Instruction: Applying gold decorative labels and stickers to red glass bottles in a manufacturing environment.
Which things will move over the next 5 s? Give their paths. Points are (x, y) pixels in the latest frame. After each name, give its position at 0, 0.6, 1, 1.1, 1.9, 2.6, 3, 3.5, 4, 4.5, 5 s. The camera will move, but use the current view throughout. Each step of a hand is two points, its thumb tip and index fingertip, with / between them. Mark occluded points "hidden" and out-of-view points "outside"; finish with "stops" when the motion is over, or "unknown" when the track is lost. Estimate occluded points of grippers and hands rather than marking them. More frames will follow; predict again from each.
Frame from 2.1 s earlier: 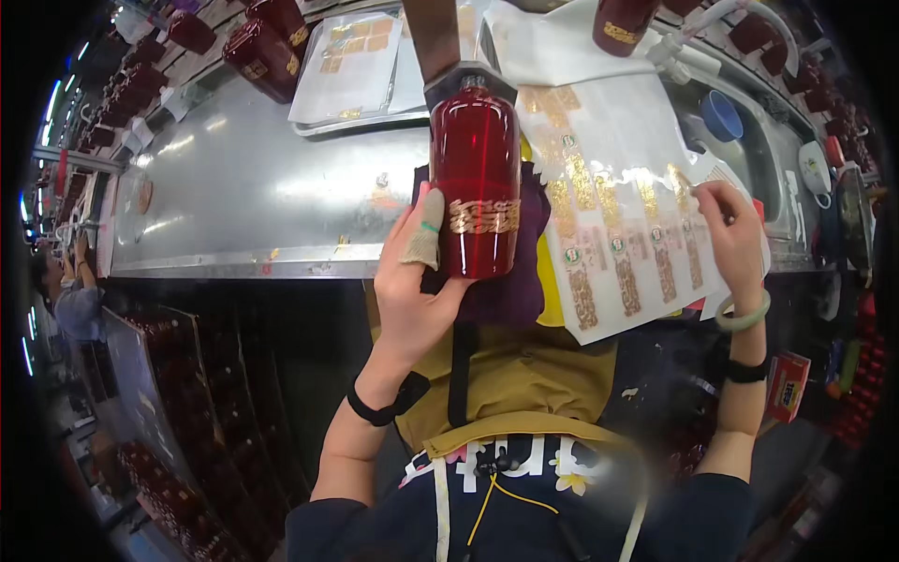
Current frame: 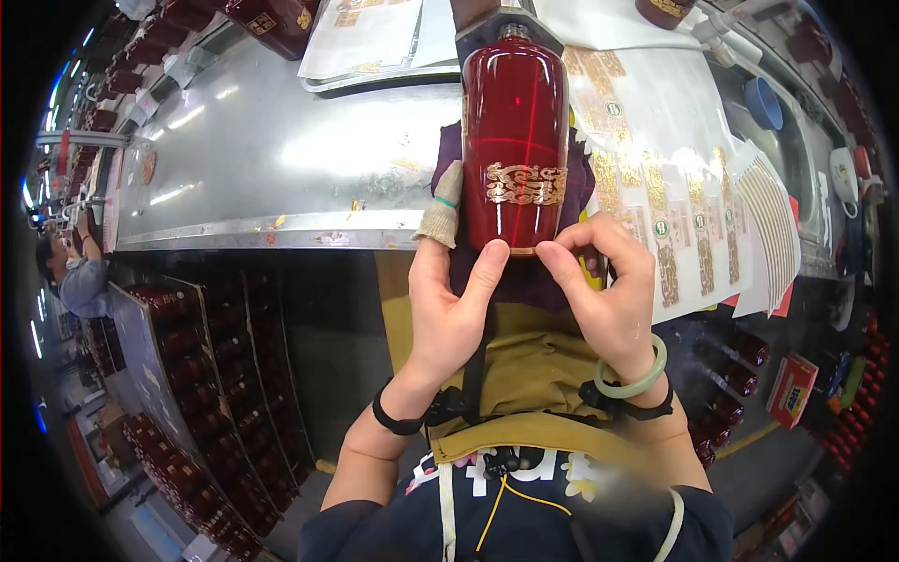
thin gold decal strip: (523, 251) (515, 250) (530, 252) (532, 254) (536, 251) (533, 255) (542, 251) (532, 252) (529, 251) (541, 250) (526, 252)
dark flat scraper card: (601, 264) (602, 264) (631, 266) (640, 266) (637, 261) (641, 271) (633, 262) (632, 262) (620, 257) stops
left hand: (500, 244)/(457, 174) (491, 265)/(469, 227) (474, 245)/(476, 235) (470, 248)/(476, 236) (477, 246)/(474, 228) (487, 243)/(478, 226) (497, 248)/(494, 229) (470, 246)/(467, 225) (488, 240)/(487, 236) (495, 247)/(495, 230) (475, 246)/(464, 220)
right hand: (545, 250)/(562, 251) (545, 248)/(562, 252) (574, 256)/(586, 256) (583, 256)/(594, 258) (583, 249)/(596, 253) (580, 262)/(593, 260) (577, 252)/(591, 254) (571, 254)/(588, 252) (563, 248)/(579, 247) stops

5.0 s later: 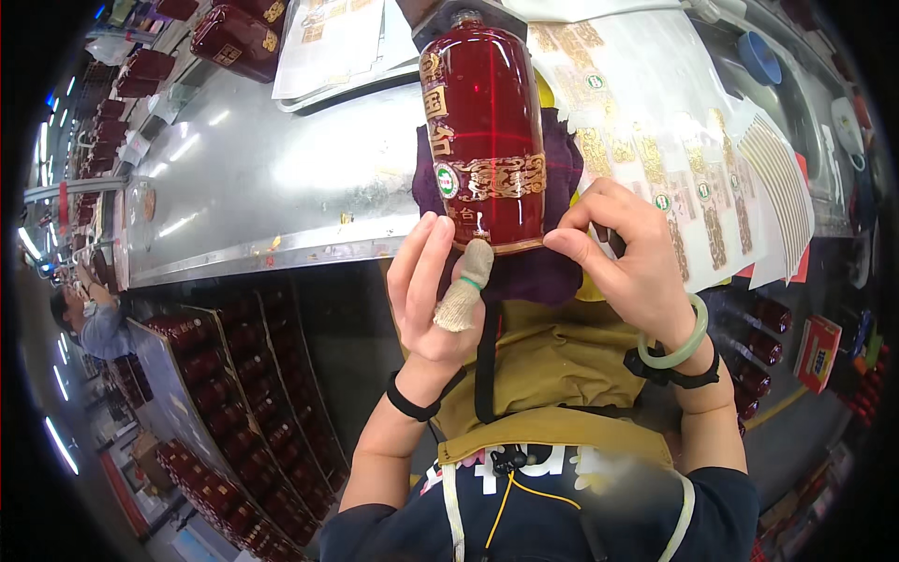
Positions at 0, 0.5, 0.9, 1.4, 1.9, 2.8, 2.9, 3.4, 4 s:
thin gold decal strip: (515, 247) (511, 246) (528, 242) (517, 244) (505, 247) (507, 247) (508, 247) (508, 245) (492, 248)
dark flat scraper card: (612, 240) (611, 241) (609, 237) (617, 242) (615, 246) (606, 245) (607, 245) (614, 225) (588, 235)
left hand: (464, 246)/(444, 222) (465, 241)/(459, 231) (495, 242)/(498, 238) (462, 245)/(464, 230) (463, 244)/(430, 209) (466, 244)/(448, 220) (467, 244)/(451, 220) (467, 240)/(460, 218) (451, 244)/(424, 212)
right hand: (554, 240)/(570, 234) (553, 242)/(570, 235) (552, 235)/(569, 230) (562, 244)/(574, 239) (555, 245)/(572, 241) (542, 242)/(559, 238) (543, 242)/(560, 238) (554, 221)/(572, 221) (528, 234)/(539, 234)

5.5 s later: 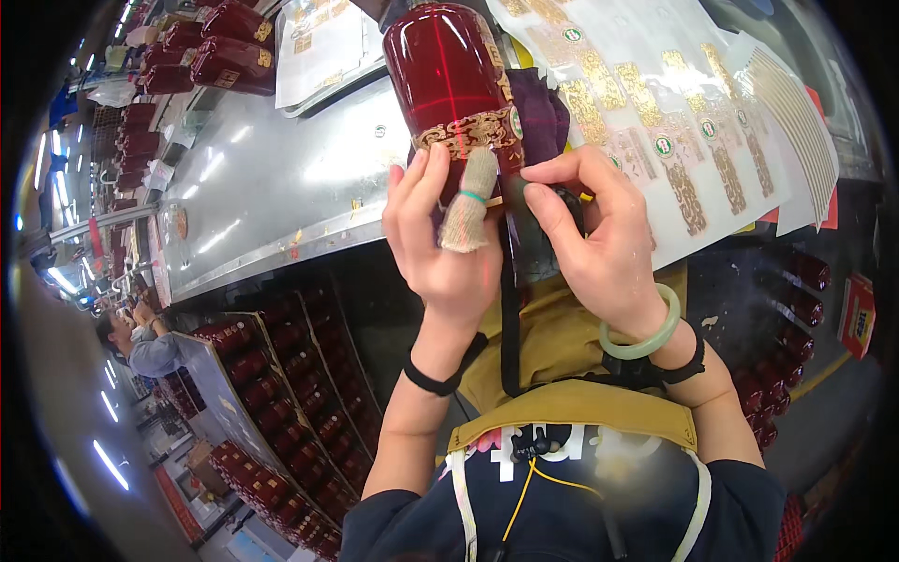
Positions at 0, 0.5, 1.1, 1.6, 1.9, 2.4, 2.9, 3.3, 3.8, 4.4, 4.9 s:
thin gold decal strip: (493, 202) (484, 207) (503, 206) (473, 216) (475, 216) (473, 216) (504, 209) (486, 216) (486, 213) (468, 212) (495, 209)
dark flat scraper card: (531, 225) (541, 213) (568, 196) (566, 197) (563, 202) (559, 203) (563, 217) (554, 220) stops
left hand: (468, 204)/(446, 165) (465, 204)/(428, 166) (488, 203)/(413, 142) (500, 211)/(415, 142) (504, 203)/(416, 146) (497, 205)/(412, 147) (480, 203)/(414, 152) (501, 224)/(414, 150) (484, 216)/(424, 152) (496, 207)/(409, 137) (483, 209)/(403, 132)
right hand: (538, 193)/(539, 180) (553, 187)/(547, 173) (580, 165)/(570, 151) (574, 168)/(560, 154) (571, 171)/(560, 155) (572, 176)/(560, 158) (561, 195)/(564, 179) (555, 203)/(557, 182) (547, 201)/(546, 179) (547, 194)/(544, 174) (550, 191)/(544, 172)

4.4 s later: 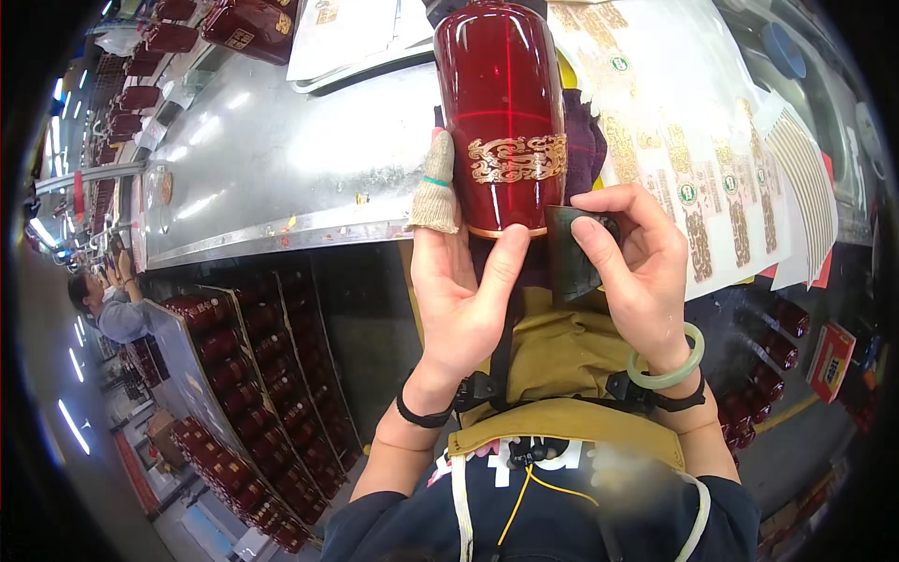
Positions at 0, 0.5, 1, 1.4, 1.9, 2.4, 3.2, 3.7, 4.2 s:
thin gold decal strip: (494, 233) (525, 234) stops
dark flat scraper card: (575, 251) (573, 251) (609, 224) (608, 223) (608, 222) (613, 216) (604, 220) (603, 216) (621, 209)
left hand: (525, 232)/(442, 140) (512, 233)/(437, 133) (518, 233)/(434, 134) (516, 233)/(436, 132) (509, 232)/(429, 134) (490, 230)/(485, 221) (488, 226)/(485, 208) (488, 224)/(483, 205) (490, 220)/(474, 198)
right hand: (577, 226)/(578, 205) (581, 224)/(578, 204) (540, 230)/(572, 201) (539, 229)/(572, 202) (540, 229)/(572, 202) (556, 208)/(575, 199) (545, 216)/(572, 203) (546, 208)/(569, 202) (585, 187)/(575, 201)

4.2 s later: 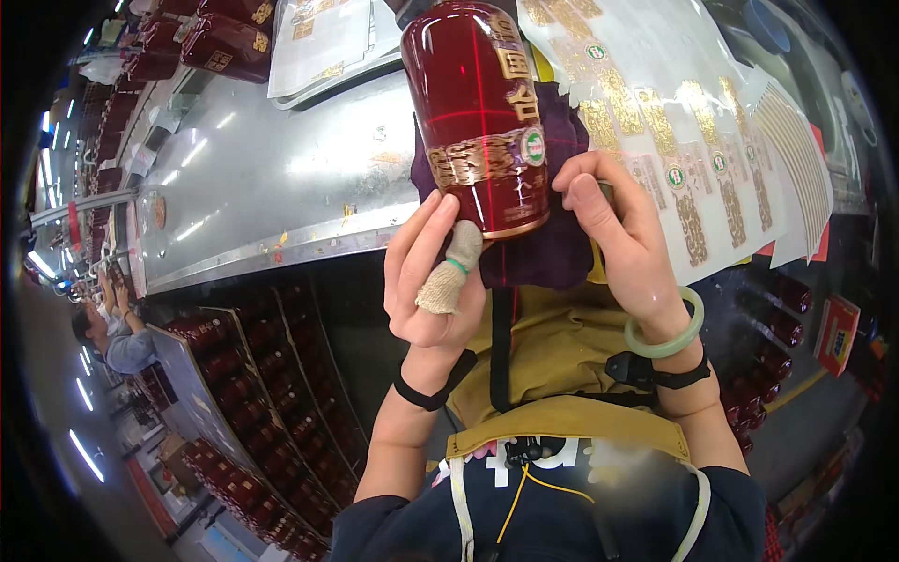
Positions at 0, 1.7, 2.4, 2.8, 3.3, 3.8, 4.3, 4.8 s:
thin gold decal strip: (514, 230) (537, 224) (535, 220) (496, 232) (493, 232) (489, 231) (497, 229) (501, 228)
dark flat scraper card: (607, 200) (614, 216) (608, 236) (596, 208) (535, 249) (555, 241) (567, 239) (582, 234)
left hand: (475, 221)/(456, 200) (505, 232)/(501, 214) (496, 219)/(503, 219) (502, 220)/(505, 217) (487, 216)/(462, 159) (485, 222)/(437, 157) (481, 220)/(420, 171) (490, 219)/(423, 153)
right hand: (568, 180)/(560, 195) (566, 184)/(570, 189) (614, 175)/(576, 182) (615, 175)/(597, 159) (538, 223)/(542, 205) (556, 209)/(559, 195) (570, 207)/(575, 199) (588, 194)/(591, 187)

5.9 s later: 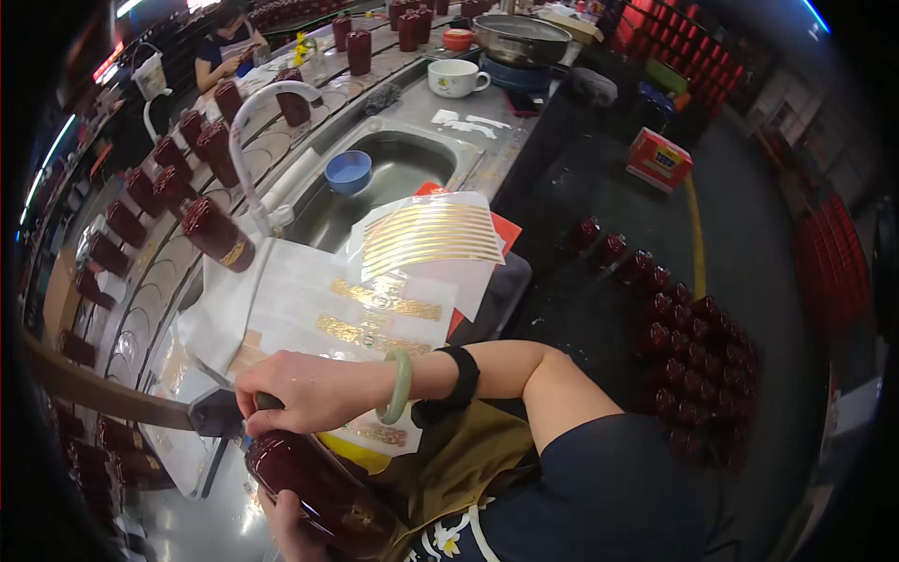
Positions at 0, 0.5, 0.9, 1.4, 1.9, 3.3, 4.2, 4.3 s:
red glass bottle with gold decals: (320, 492) (579, 331) (637, 358) (643, 361) hidden hidden hidden hidden
red glass bottle with gold decals: (218, 235) (218, 235) (218, 235) (218, 235) (218, 235) (289, 446) (265, 455) (265, 456)
dark flat scraper card: (267, 402) hidden hidden hidden (395, 156) hidden hidden hidden
left hand: (273, 477)/(277, 450) (358, 421)/(305, 356) (353, 404)/(345, 366) (334, 409)/(329, 374) (301, 454)/(285, 429) (339, 491)/(275, 480) (316, 492)/(253, 481) (315, 493)/(253, 481)
right hand: (256, 431)/(257, 411) (614, 306)/(611, 305) (650, 352)/(652, 354) (658, 350)/(663, 352) (368, 163)/(367, 156) (215, 409)/(230, 401) (400, 207)/(411, 200) (400, 207)/(410, 199)

